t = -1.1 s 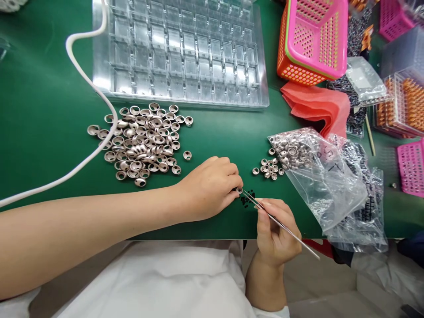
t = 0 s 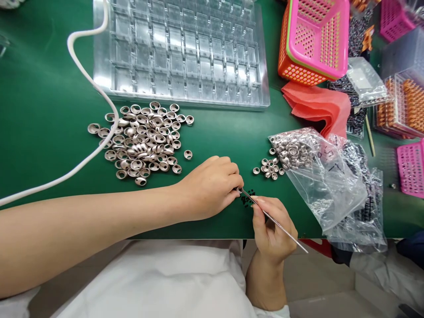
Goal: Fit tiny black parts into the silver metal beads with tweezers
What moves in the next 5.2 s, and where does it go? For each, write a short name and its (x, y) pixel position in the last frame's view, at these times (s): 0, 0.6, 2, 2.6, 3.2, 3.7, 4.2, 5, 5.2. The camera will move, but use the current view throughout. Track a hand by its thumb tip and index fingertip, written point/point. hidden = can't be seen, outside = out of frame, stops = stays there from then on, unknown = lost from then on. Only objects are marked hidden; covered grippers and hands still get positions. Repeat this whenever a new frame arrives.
metal tweezers: (274, 221) (277, 224) (287, 213) (281, 211) (280, 211) (281, 214) (280, 214) (276, 214) (278, 209)
right hand: (255, 208)/(259, 203) (258, 209)/(262, 205) (260, 201)/(263, 193) (252, 196)/(253, 193) (250, 195)/(252, 192) (250, 196)/(253, 193) (250, 197)/(253, 194) (248, 195)/(249, 193) (248, 193)/(249, 191)

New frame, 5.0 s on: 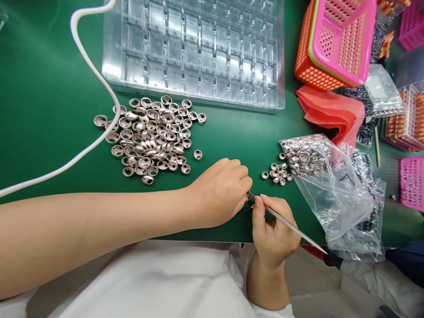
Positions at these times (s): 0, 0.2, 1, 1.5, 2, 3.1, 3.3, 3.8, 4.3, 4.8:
metal tweezers: (287, 223) (288, 218) (290, 223) (289, 220) (291, 221) (288, 222) (287, 221) (295, 222) (287, 224) (282, 225)

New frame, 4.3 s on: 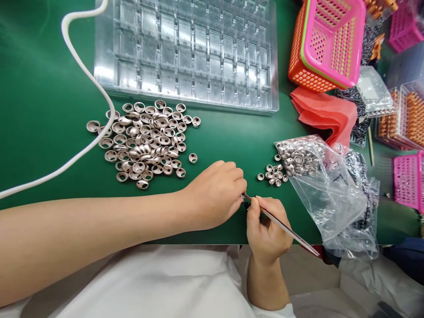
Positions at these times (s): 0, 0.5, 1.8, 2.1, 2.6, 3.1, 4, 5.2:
metal tweezers: (282, 225) (277, 226) (282, 218) (281, 218) (280, 222) (280, 224) (278, 211) (291, 223)
left hand: (241, 194)/(238, 196) (242, 195)/(238, 197) (241, 195)/(239, 196) (241, 195)/(239, 196) (240, 194)/(238, 196) (241, 194)/(238, 197) (240, 195)/(237, 196) (221, 196)/(226, 183)
right hand: (252, 201)/(255, 201) (252, 201)/(253, 203) (253, 201)/(256, 200) (252, 200)/(255, 200) (253, 201)/(256, 202) (253, 201)/(255, 203) (256, 197)/(255, 199) (272, 212)/(270, 210)

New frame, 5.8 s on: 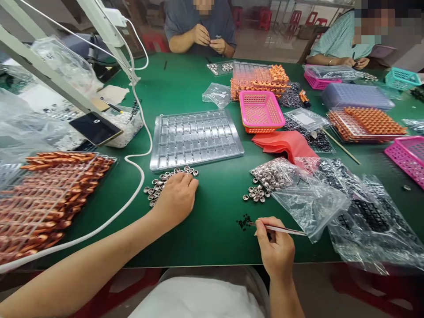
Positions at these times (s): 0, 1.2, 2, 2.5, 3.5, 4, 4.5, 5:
metal tweezers: (277, 229) (277, 221) (280, 225) (279, 222) (278, 212) (384, 254) outside outside
left hand: (197, 188)/(200, 190) (232, 215)/(230, 211) stops
right hand: (258, 224)/(258, 224) (262, 223)/(276, 205) (266, 227)/(274, 217) (265, 224)/(273, 215) (268, 215)/(274, 206) (355, 248)/(371, 236) outside outside

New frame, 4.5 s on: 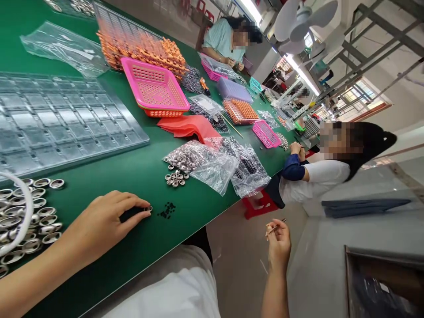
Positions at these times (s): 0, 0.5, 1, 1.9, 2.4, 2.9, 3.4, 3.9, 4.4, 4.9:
metal tweezers: (276, 227) (282, 228) (281, 227) (281, 226) (247, 217) (198, 204) (199, 199) (198, 200) (200, 204) (198, 205)
right hand: (269, 225)/(274, 221) (280, 223)/(277, 224) (269, 225)/(277, 224) (269, 226)/(276, 225) unknown

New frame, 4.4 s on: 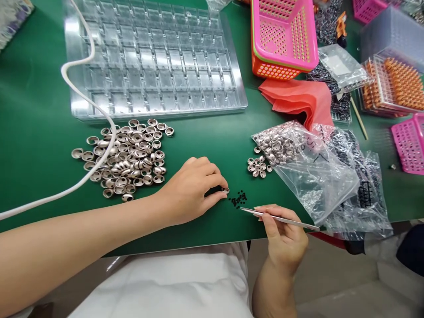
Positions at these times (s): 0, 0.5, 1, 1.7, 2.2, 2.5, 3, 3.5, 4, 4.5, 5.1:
metal tweezers: (280, 218) (277, 218) (279, 219) (277, 218) (281, 224) (278, 223) (275, 227) (269, 217) (264, 209) (263, 210) (262, 212)
tiny black part: hidden hidden hidden hidden hidden (238, 207) (237, 207) (225, 193) stops
right hand: (264, 216)/(268, 212) (261, 214)/(265, 210) (261, 214)/(266, 210) (259, 214)/(264, 211) (263, 216)/(268, 214) (259, 217)/(264, 215) (257, 220)/(263, 218) (249, 208)/(255, 204) (246, 204)/(250, 199) (244, 205)/(248, 199) (243, 205)/(246, 200)

